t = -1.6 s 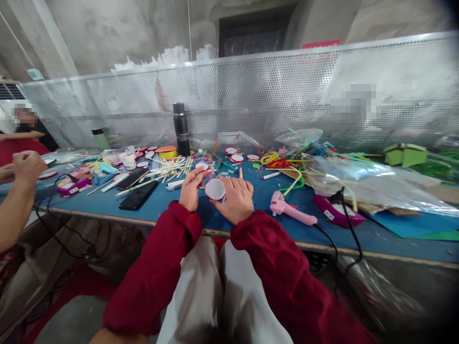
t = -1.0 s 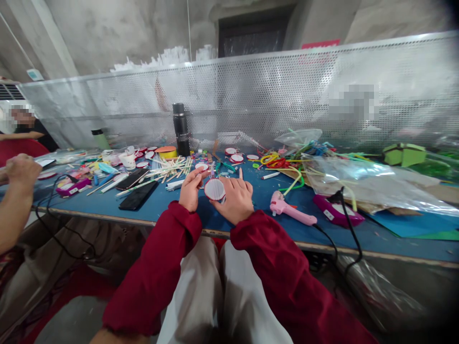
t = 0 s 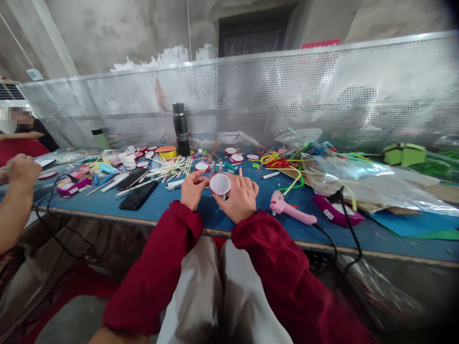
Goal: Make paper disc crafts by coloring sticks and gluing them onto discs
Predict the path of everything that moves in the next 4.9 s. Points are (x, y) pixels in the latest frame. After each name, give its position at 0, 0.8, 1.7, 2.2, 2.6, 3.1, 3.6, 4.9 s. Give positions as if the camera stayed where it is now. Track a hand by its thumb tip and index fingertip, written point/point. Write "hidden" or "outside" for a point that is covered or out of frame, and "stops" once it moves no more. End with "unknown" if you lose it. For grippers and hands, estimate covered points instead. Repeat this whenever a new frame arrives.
white paper disc with red rim: (220, 184) (216, 187) (233, 154) (240, 156) (238, 157) (238, 158) hidden (237, 158)
left hand: (211, 179)/(205, 171) (208, 178)/(201, 170) (202, 178)/(203, 175) (211, 180)/(210, 181) (192, 172)/(194, 173) (194, 173)/(193, 172) (198, 171)/(198, 169) (258, 302)/(257, 306)
right hand: (215, 191)/(225, 176) (213, 194)/(221, 179) (231, 163)/(239, 145) (240, 166)/(246, 153) (234, 167)/(242, 156) (234, 167)/(240, 156) (222, 162)/(210, 153) unknown

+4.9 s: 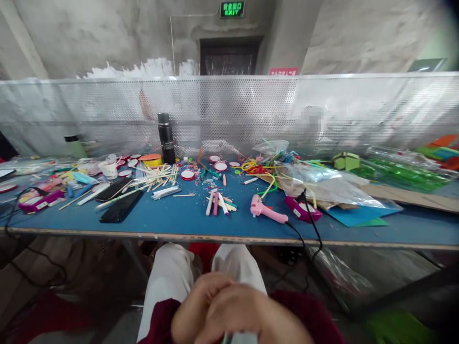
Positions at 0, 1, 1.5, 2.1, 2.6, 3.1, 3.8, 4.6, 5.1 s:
white paper disc with red rim: (187, 174) (187, 174) (187, 174) (187, 174) (187, 174) (190, 180) (204, 180) (218, 170) (214, 180)
left hand: (243, 297)/(242, 302) (235, 330)/(240, 304) (204, 337)/(210, 317) (181, 228)/(185, 227) (186, 171)/(184, 170) (186, 169)/(185, 173) (201, 170)/(201, 173) (196, 176)/(197, 179) (196, 176)/(195, 179)

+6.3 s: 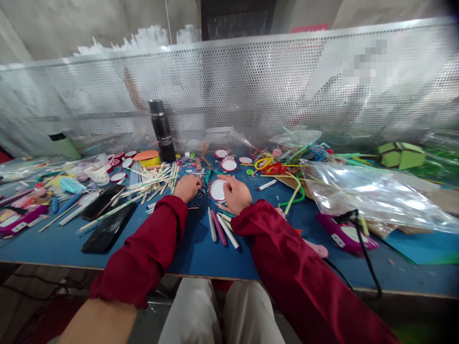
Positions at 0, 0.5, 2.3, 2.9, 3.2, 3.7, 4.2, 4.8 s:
white paper disc with red rim: (219, 189) (219, 189) (216, 199) (224, 195) (221, 197) (222, 195) (230, 187) (235, 183)
left hand: (199, 185)/(200, 187) (211, 182)/(212, 180) (217, 183)/(214, 184) (224, 183)/(216, 185) (223, 181)/(214, 185) (224, 183)/(216, 185) (229, 189)/(221, 189) (232, 196)/(232, 197)
right hand: (225, 184)/(216, 176) (225, 187)/(217, 175) (217, 188)/(216, 184) (222, 185)/(221, 183) (217, 186)/(216, 183) (219, 184)/(221, 184) (234, 178)/(234, 178) (243, 174)/(242, 174)

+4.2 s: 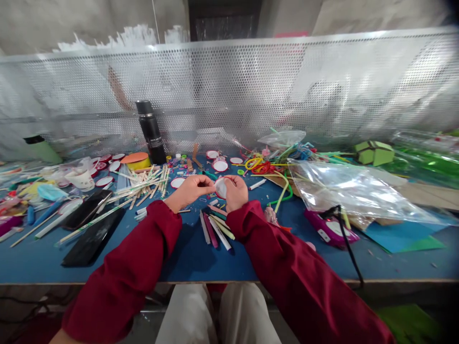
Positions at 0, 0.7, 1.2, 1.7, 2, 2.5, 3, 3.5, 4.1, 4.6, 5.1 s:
white paper disc with red rim: (222, 188) (226, 184) (220, 185) (214, 191) (213, 191) (212, 192) (209, 192) (208, 195) (213, 190) (213, 191) (218, 184)
left hand: (220, 190)/(213, 190) (223, 197)/(223, 198) (210, 192)/(211, 197) (204, 183)/(217, 179) (203, 181)/(216, 179) (200, 179)/(206, 178) (214, 183)/(212, 182) (210, 169)/(206, 183) (214, 191)/(215, 180) (213, 201)/(220, 184) (186, 176)/(189, 175)
right hand: (225, 178)/(225, 179) (233, 175)/(233, 175) (225, 175)/(227, 177) (216, 181)/(218, 183) (216, 181)/(217, 184) (213, 182)/(217, 184) (213, 182)/(215, 183) (211, 184)/(213, 186) (217, 182)/(218, 182) (218, 184)/(217, 183) (225, 180)/(223, 176)

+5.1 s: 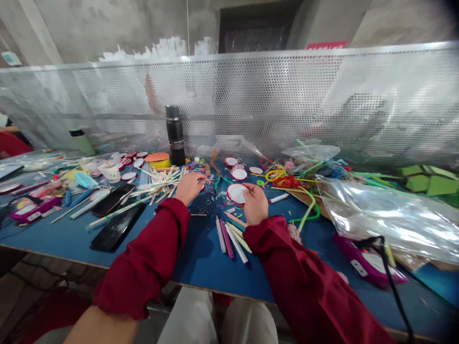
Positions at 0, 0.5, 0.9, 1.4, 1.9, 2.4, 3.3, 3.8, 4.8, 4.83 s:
white paper disc with red rim: (237, 193) (236, 194) (236, 195) (234, 196) (233, 197) (232, 198) (232, 198) (225, 203) (227, 207) (227, 207)
left hand: (205, 181)/(207, 180) (204, 191)/(209, 193) (203, 190)/(210, 188) (204, 186)/(206, 188) (205, 186)/(205, 190) (206, 192)/(209, 191) (204, 198)/(204, 199) (221, 190)/(220, 186) (228, 193)/(227, 190) (228, 192)/(227, 190)
right hand: (245, 190)/(243, 186) (242, 190)/(240, 187) (241, 190)/(240, 187) (240, 190)/(238, 187) (239, 192)/(237, 188) (241, 192)/(237, 188) (239, 192)/(235, 189) (229, 197)/(227, 193) (229, 197)/(227, 198) (230, 197)/(228, 198)

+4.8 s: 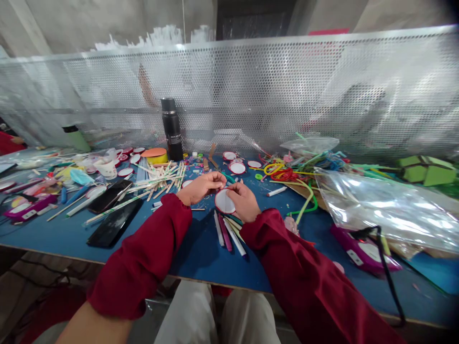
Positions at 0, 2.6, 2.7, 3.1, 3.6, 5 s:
white paper disc with red rim: (224, 201) (243, 186) (244, 186) (238, 179) (230, 185) (238, 180)
left hand: (225, 186)/(224, 184) (243, 198)/(234, 201) (244, 198)/(235, 201) (232, 177)/(225, 182) (221, 168)/(223, 172) (225, 183)/(232, 177)
right hand: (227, 190)/(226, 191) (254, 179)/(254, 178) (254, 179)/(254, 178) (244, 181)/(245, 173) (238, 185)/(234, 176) (245, 180)/(247, 177)

